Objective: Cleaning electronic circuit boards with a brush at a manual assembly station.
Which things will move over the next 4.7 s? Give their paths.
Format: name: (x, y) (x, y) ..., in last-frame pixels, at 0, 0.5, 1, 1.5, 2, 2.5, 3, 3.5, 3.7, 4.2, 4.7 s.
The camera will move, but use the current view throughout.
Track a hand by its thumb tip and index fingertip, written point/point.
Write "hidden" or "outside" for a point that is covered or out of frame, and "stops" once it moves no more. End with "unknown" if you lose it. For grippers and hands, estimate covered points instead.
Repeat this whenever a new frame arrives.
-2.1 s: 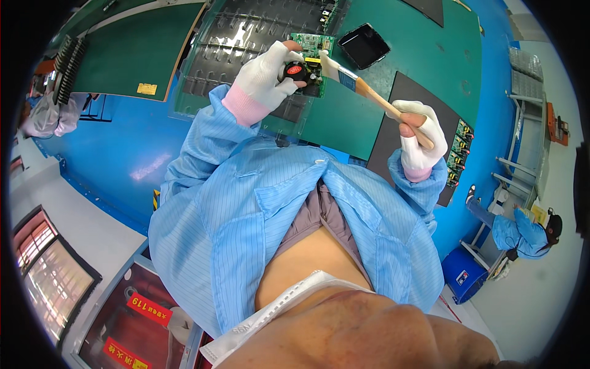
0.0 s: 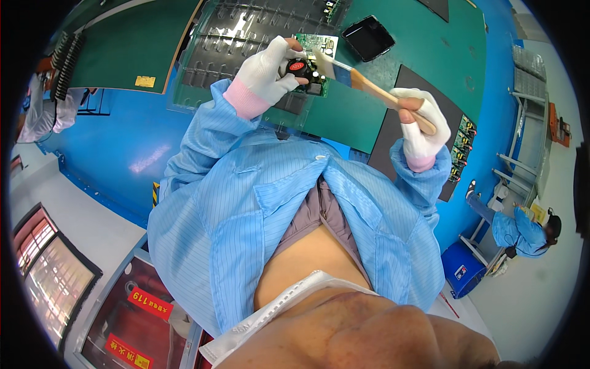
wooden-handled flat brush: (372, 88) (404, 83) (376, 69) (391, 73) (383, 62) (387, 67) (355, 71) (377, 75) (388, 80) (355, 41) (378, 56)
green circuit board: (312, 65) (301, 52) (297, 30) (302, 39) (308, 49) (306, 51) (302, 42) (294, 38) (300, 42) (309, 57) (301, 47)
left hand: (287, 80)/(296, 50) (279, 69)/(280, 40) (292, 49)/(298, 32) (291, 52)/(298, 39) (297, 64)/(305, 52) (297, 63)/(306, 51) (297, 58)/(301, 45) (287, 54)/(293, 41) (291, 58)/(300, 45) (299, 65)/(310, 53) (293, 61)/(303, 50)
right hand: (395, 112)/(397, 102) (432, 119)/(432, 109) (423, 89)/(418, 77) (431, 84)/(427, 71) (423, 76)/(421, 65) (424, 79)/(423, 65) (389, 81)/(384, 73) (409, 84)/(408, 85) (432, 87)/(423, 83) (402, 51)/(394, 43) (420, 79)/(420, 66)

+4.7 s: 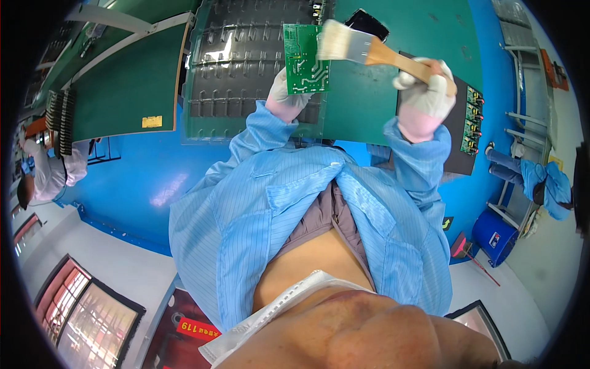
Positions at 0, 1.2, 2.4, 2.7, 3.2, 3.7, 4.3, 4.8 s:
wooden-handled flat brush: (384, 56) (339, 86) (347, 96) (386, 84) (388, 111) (396, 131) (436, 177) (462, 221)
green circuit board: (306, 59) (291, 51) (294, 61) (268, 68) (276, 11) (296, 16) (321, 10) (321, 10)
left hand: (301, 75)/(308, 61) (287, 76)/(293, 60) (290, 85)/(290, 72) (259, 88)/(259, 72) (263, 21)/(266, 15) (274, 15)/(279, 2) (280, 10)/(279, 5) (467, 148)/(466, 136)
right hand: (429, 72)/(426, 59) (383, 85)/(373, 77) (391, 101)/(388, 88) (416, 101)/(420, 90) (416, 132)/(421, 122) (424, 157)/(423, 151) (448, 197)/(447, 190) (465, 240)/(464, 236)

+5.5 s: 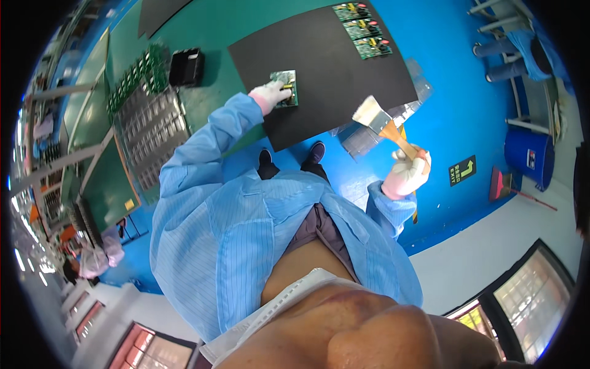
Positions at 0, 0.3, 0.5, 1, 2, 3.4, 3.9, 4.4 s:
wooden-handled flat brush: (392, 134) (363, 123) (348, 113) (142, 161) hidden (186, 67) (181, 71) (180, 64)
green circuit board: (284, 89) (280, 91) (281, 91) (180, 137) hidden (150, 158) (145, 163) (144, 166)
left hand: (279, 100)/(285, 93) (280, 100)/(282, 93) (280, 98)/(280, 91) (187, 145)/(183, 134) (131, 170)/(136, 159) (157, 173)/(152, 162) (155, 177)/(150, 167) (154, 178)/(149, 170)
right hand: (423, 157)/(418, 149) (404, 139)/(394, 132) (388, 128)/(375, 125) (157, 205)/(154, 193) (107, 158)/(104, 144) (185, 65)/(188, 62) (176, 68)/(180, 63) (172, 60)/(175, 54)

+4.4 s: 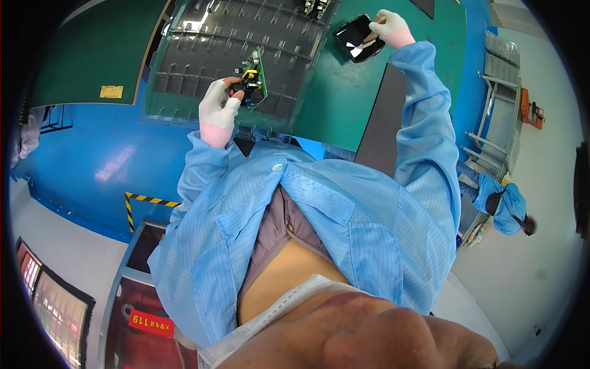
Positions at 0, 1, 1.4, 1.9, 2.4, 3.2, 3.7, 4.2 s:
wooden-handled flat brush: (372, 36) (406, 32) (347, 96) (328, 96) (332, 94) (351, 111) (344, 110) (338, 104)
green circuit board: (254, 78) (257, 66) (265, 59) (276, 62) (283, 64) (291, 68) stops
left hand: (238, 99)/(239, 83) (235, 90)/(244, 66) (238, 77)/(256, 53) (252, 80)/(264, 48) (261, 81)/(270, 49) (267, 83)/(280, 54) (271, 83)/(280, 53) (271, 88)/(278, 57)
right hand: (374, 26)/(377, 23) (432, 28)/(430, 25) (385, 138)/(387, 122) (356, 127)/(366, 121) (359, 125)/(366, 118) (368, 156)/(373, 154) (367, 156)/(367, 156) (369, 152)/(369, 150)

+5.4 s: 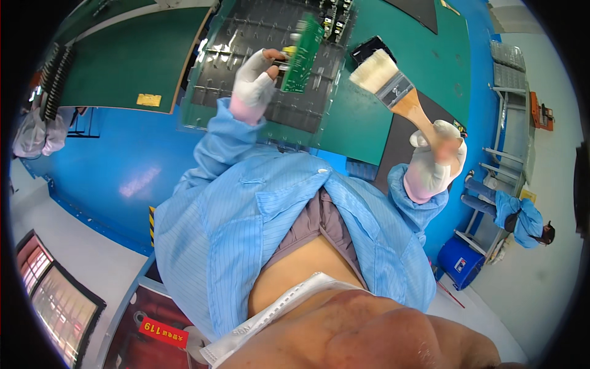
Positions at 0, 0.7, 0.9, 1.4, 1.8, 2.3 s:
wooden-handled flat brush: (408, 107) (381, 100) (349, 82) (362, 78) (357, 66) (385, 75)
green circuit board: (301, 54) (295, 56) (298, 61) (293, 70) (290, 69) (292, 63)
left hand: (288, 80)/(285, 54) (285, 75)/(294, 51) (289, 81)/(299, 55) (282, 81)/(291, 62) (279, 80)/(289, 61) (274, 82)/(286, 64)
right hand: (443, 152)/(440, 145) (412, 116)/(408, 107) (398, 100)/(392, 90) (402, 95)/(400, 81) (409, 88)/(406, 76) (428, 81)/(423, 69)

